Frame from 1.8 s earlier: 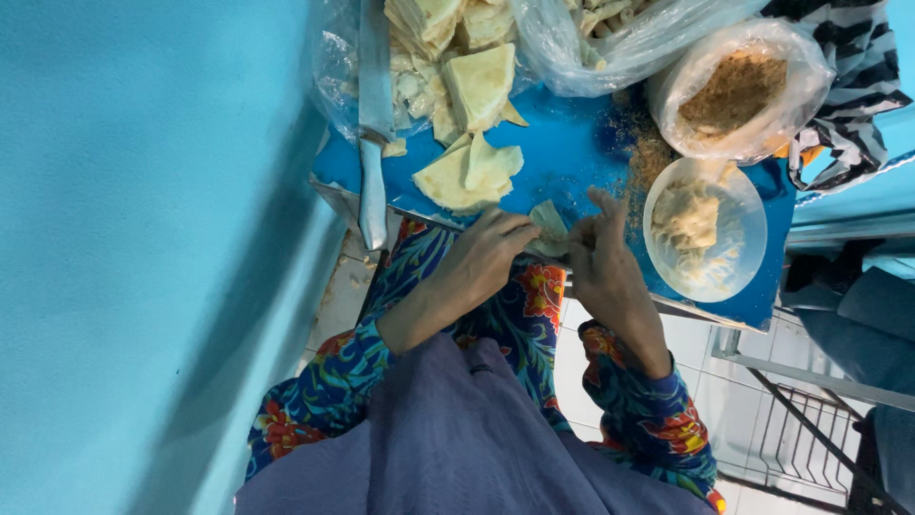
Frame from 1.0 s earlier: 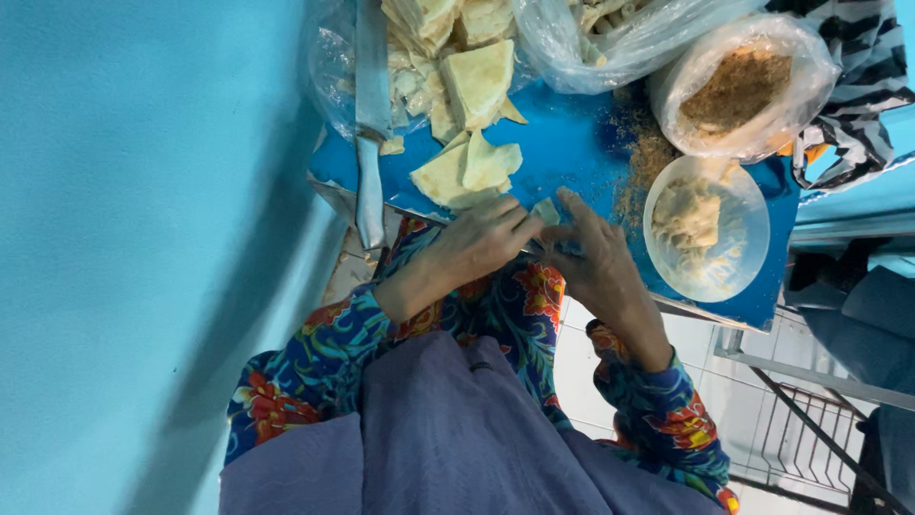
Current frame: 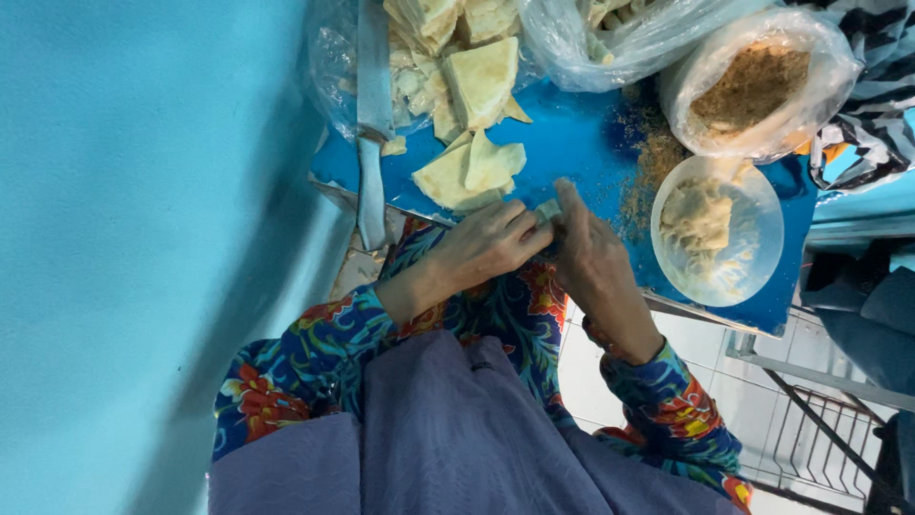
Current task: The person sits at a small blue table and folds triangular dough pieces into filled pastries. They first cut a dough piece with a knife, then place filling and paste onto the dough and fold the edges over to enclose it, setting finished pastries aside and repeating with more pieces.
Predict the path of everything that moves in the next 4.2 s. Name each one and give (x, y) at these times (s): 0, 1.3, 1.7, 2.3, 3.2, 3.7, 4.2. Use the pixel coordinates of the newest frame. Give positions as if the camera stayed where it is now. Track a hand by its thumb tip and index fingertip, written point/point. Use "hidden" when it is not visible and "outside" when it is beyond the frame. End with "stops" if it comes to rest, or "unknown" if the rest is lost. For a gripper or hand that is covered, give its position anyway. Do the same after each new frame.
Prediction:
thin triangular dough wrapper / pastry roll: (492, 162) (492, 162) (492, 162) (491, 153) (551, 181) (567, 192) (584, 194)
left hand: (527, 235)/(543, 225) (531, 227)/(537, 215) (529, 244)/(532, 237) (530, 207)/(531, 161) (543, 184)/(557, 156) (562, 212)/(544, 147) (523, 209)/(539, 171)
right hand: (560, 237)/(567, 182) (558, 230)/(575, 186) (557, 239)/(575, 197) (579, 223)/(594, 159) (588, 171)/(617, 109) (591, 196)/(619, 131) (611, 196)/(633, 137)

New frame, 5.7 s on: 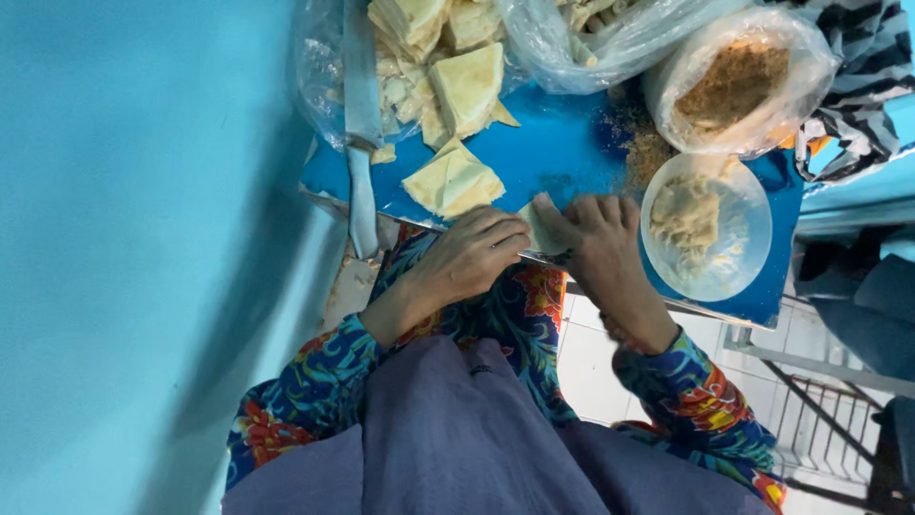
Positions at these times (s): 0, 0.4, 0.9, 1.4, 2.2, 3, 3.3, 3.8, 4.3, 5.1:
left hand: (520, 259)/(525, 244) (518, 262)/(525, 245) (518, 259)/(523, 243) (513, 252)/(513, 235) (512, 240)/(505, 229) (517, 253)/(528, 236) (514, 239)/(526, 228) (516, 240)/(526, 229) (526, 209)/(525, 205) (514, 252)/(520, 223)
right hand: (557, 250)/(545, 203) (692, 172)/(666, 160) (659, 86)/(706, 50) (704, 70)/(711, 66) (562, 253)/(563, 222) (555, 241)/(559, 203) (538, 259)/(553, 206) (554, 241)/(555, 200) (548, 218)/(554, 172) (558, 251)/(555, 211)

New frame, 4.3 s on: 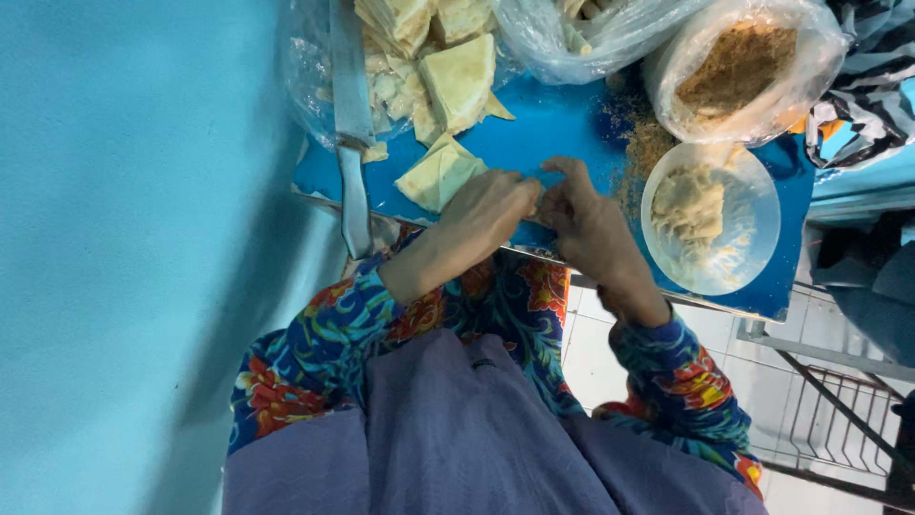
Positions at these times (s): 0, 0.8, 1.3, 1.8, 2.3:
thin triangular dough wrapper / pastry roll: (539, 207) (538, 212) (531, 185) outside hidden
left hand: (523, 205)/(522, 200) (511, 249)/(517, 219) (518, 177)/(502, 117) (486, 158)/(481, 112) (479, 154)/(475, 114)
right hand: (545, 213)/(550, 166) (557, 247)/(551, 206) (558, 201)/(551, 136) (563, 24)/outside outside

